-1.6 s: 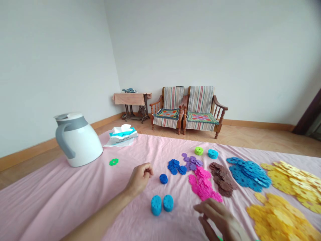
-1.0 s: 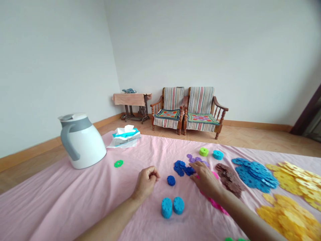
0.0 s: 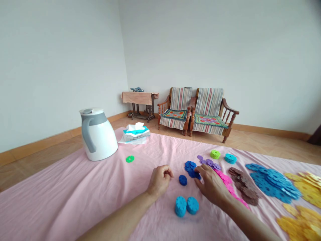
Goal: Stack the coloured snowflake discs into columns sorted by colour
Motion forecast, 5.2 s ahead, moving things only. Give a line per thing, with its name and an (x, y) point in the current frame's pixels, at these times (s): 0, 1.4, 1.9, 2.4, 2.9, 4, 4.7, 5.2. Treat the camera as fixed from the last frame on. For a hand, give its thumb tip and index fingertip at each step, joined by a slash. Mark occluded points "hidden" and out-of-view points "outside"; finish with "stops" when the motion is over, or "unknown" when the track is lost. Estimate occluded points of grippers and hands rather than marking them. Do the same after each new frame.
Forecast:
dark blue snowflake disc: (196, 175) (192, 182) (194, 184) (185, 177) stops
dark blue snowflake disc: hidden hidden hidden hidden hidden (198, 175) (204, 188) (206, 196)
left hand: (166, 177)/(173, 178) (178, 181)/(184, 176) (177, 181)/(184, 176) (177, 181)/(183, 175) (176, 182)/(182, 177) (173, 175)/(177, 174) stops
right hand: (198, 178)/(194, 174) (197, 184)/(190, 182) (198, 187)/(195, 184) (186, 172)/(188, 175) (185, 174)/(187, 175) (200, 179)/(199, 177) (206, 190)/(205, 187) (209, 199)/(206, 188)

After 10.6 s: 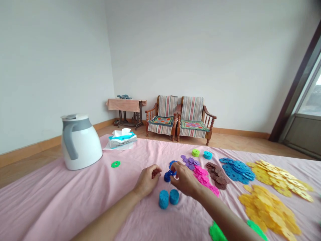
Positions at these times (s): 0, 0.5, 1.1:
right hand: (173, 177)/(171, 172) (172, 175)/(168, 170) (180, 180)/(171, 176)

